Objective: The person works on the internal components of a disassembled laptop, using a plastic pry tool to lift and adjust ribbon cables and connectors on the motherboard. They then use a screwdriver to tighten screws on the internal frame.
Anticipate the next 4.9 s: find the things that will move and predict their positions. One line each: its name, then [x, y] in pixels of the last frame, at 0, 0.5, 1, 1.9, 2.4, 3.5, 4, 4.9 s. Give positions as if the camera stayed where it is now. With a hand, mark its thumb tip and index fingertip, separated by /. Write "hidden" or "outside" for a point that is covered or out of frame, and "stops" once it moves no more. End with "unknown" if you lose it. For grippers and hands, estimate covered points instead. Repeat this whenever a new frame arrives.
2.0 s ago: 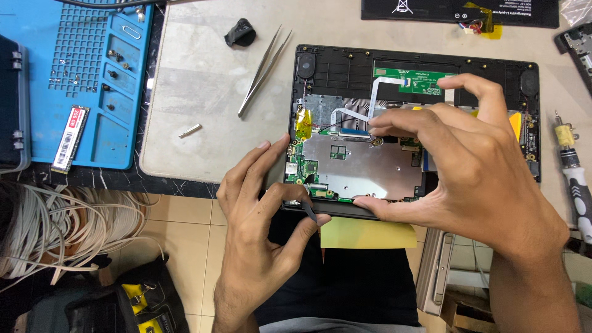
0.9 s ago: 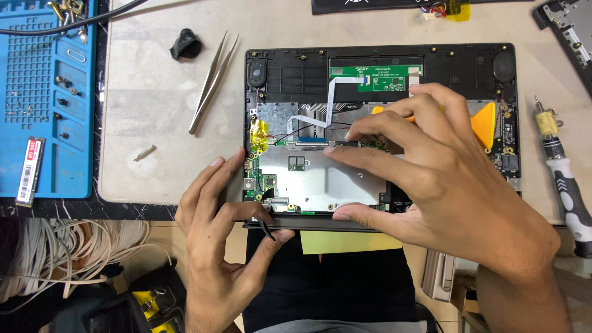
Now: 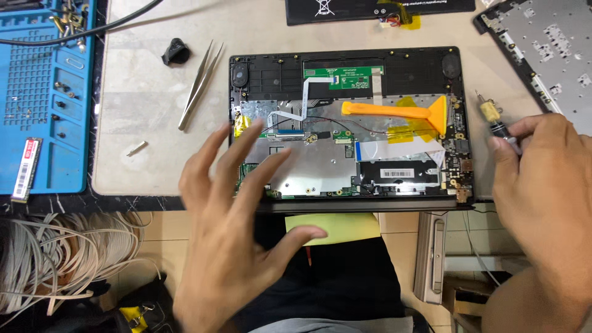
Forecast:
black and grey precision screwdriver: [504, 139] [413, 142] [422, 128] [396, 120] [389, 119] [295, 113] [294, 122] [308, 107]
left hand: [327, 231]/[287, 152] [337, 212]/[317, 131] [331, 212]/[318, 132] [326, 207]/[315, 135] [325, 206]/[314, 137] [321, 206]/[303, 138] [318, 205]/[305, 140] [317, 206]/[300, 136]
right hand: [502, 140]/[525, 132] [423, 162]/[407, 111] [389, 131]/[439, 98] [371, 113]/[417, 91] [361, 113]/[410, 86] [298, 98]/[292, 73] [272, 106]/[300, 76] [295, 95]/[303, 70]

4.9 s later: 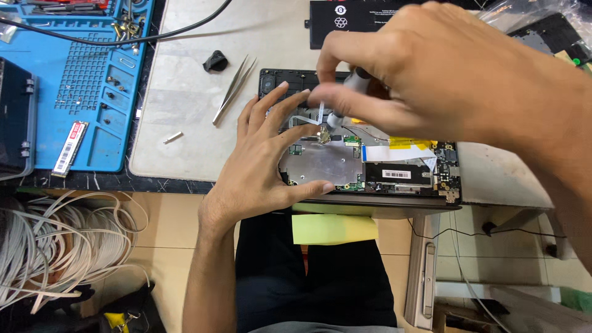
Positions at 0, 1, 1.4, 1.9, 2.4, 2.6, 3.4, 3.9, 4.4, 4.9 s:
black and grey precision screwdriver: [346, 95] [337, 100] [344, 97] [344, 100] [341, 101] [341, 103] [342, 104] [346, 106] [410, 80] [430, 104]
left hand: [334, 190]/[321, 133] [333, 190]/[323, 134] [333, 190]/[323, 133] [333, 191]/[321, 134] [333, 191]/[321, 135] [333, 191]/[324, 134] [329, 176]/[318, 128] [329, 177]/[318, 131] [327, 174]/[321, 132] [324, 147]/[320, 151]
right hand: [328, 93]/[334, 76] [348, 117]/[328, 82] [332, 115]/[333, 81] [341, 125]/[331, 79] [349, 133]/[336, 84] [355, 121]/[330, 89] [365, 128]/[340, 92] [357, 121]/[339, 89] [399, 70]/[424, 51] [429, 93]/[459, 76]

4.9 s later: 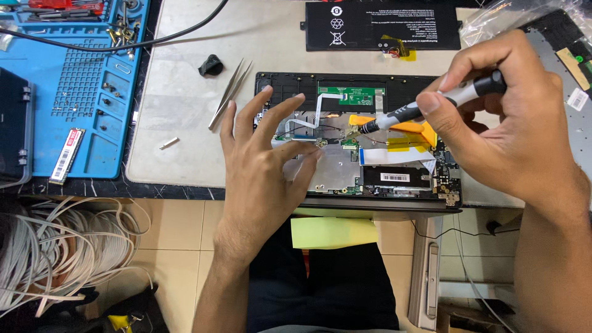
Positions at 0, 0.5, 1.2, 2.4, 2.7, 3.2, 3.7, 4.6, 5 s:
black and grey precision screwdriver: [426, 106] [423, 118] [403, 122] [288, 131] [200, 136] [195, 139] [309, 116] [506, 156] [494, 154]
left hand: [319, 150]/[316, 154] [323, 144]/[315, 146] [276, 138]/[279, 140] [123, 157]/[155, 159] [59, 164]/[83, 165] [68, 160]/[94, 157] [173, 169]/[162, 153] [345, 191]/[349, 134] [340, 188]/[360, 130]
right hand: [424, 95]/[455, 78] [428, 106]/[456, 93] [409, 110]/[433, 95] [269, 118]/[300, 104] [164, 128]/[192, 117] [159, 129]/[181, 119] [297, 102]/[320, 109] [519, 169]/[538, 180] [395, 185]/[402, 154]

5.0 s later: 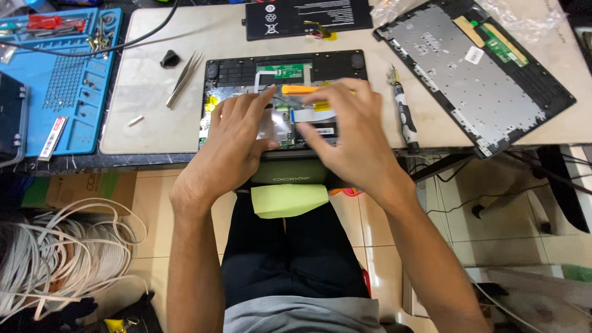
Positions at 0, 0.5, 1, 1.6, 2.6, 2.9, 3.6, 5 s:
left hand: [269, 142]/[274, 88] [193, 127]/[197, 90] [184, 128]/[176, 87] [188, 137]/[177, 85] [196, 130]/[154, 81] [197, 134]/[158, 82] [180, 129]/[163, 82] [186, 132]/[170, 85]
right hand: [304, 129]/[307, 102] [259, 154]/[254, 96] [257, 150]/[244, 91] [253, 148]/[243, 89] [255, 148]/[249, 95] [259, 150]/[249, 96] [254, 146]/[255, 88] [253, 143]/[268, 100]

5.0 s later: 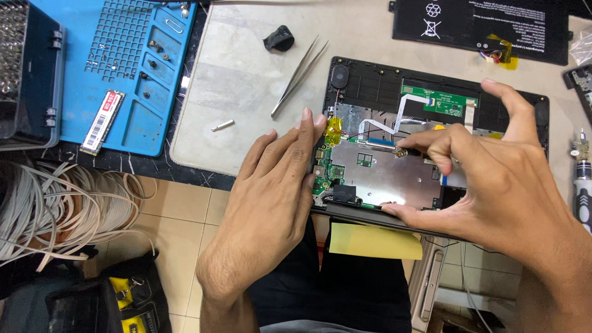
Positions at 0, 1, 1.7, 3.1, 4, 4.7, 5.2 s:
black tape flap on cable: [344, 194] [344, 194] [344, 194] [336, 217] [340, 219] [342, 219] [345, 211]
left hand: [307, 176]/[310, 112] [306, 175]/[313, 113] [304, 175]/[322, 119] [333, 202]/[330, 209] [333, 207]/[334, 209] [334, 207]/[336, 210] [333, 205]/[339, 205]
right hand: [388, 207]/[447, 169] [390, 206]/[433, 164] [384, 208]/[437, 163] [382, 207]/[437, 168] stops

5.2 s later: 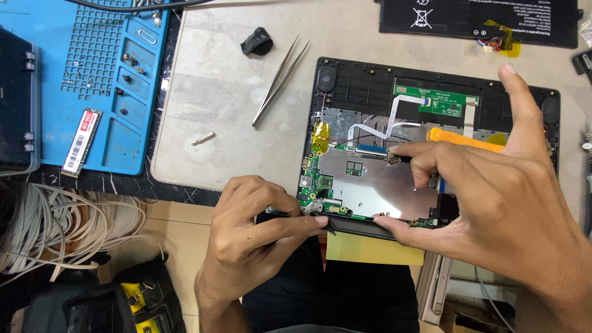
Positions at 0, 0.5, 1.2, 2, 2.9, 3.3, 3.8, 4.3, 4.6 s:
black tape flap on cable: [328, 227] [333, 209] stops
left hand: [317, 219]/[322, 220] [335, 225]/[294, 149] [340, 230]/[310, 144] [342, 231]/[310, 153] stops
right hand: [377, 213]/[427, 176] [379, 220]/[417, 167] [375, 211]/[423, 172] [373, 210]/[424, 174] [372, 210]/[424, 171] [372, 210]/[415, 163] [372, 211]/[422, 166] [377, 227]/[416, 155] [382, 225]/[422, 167]

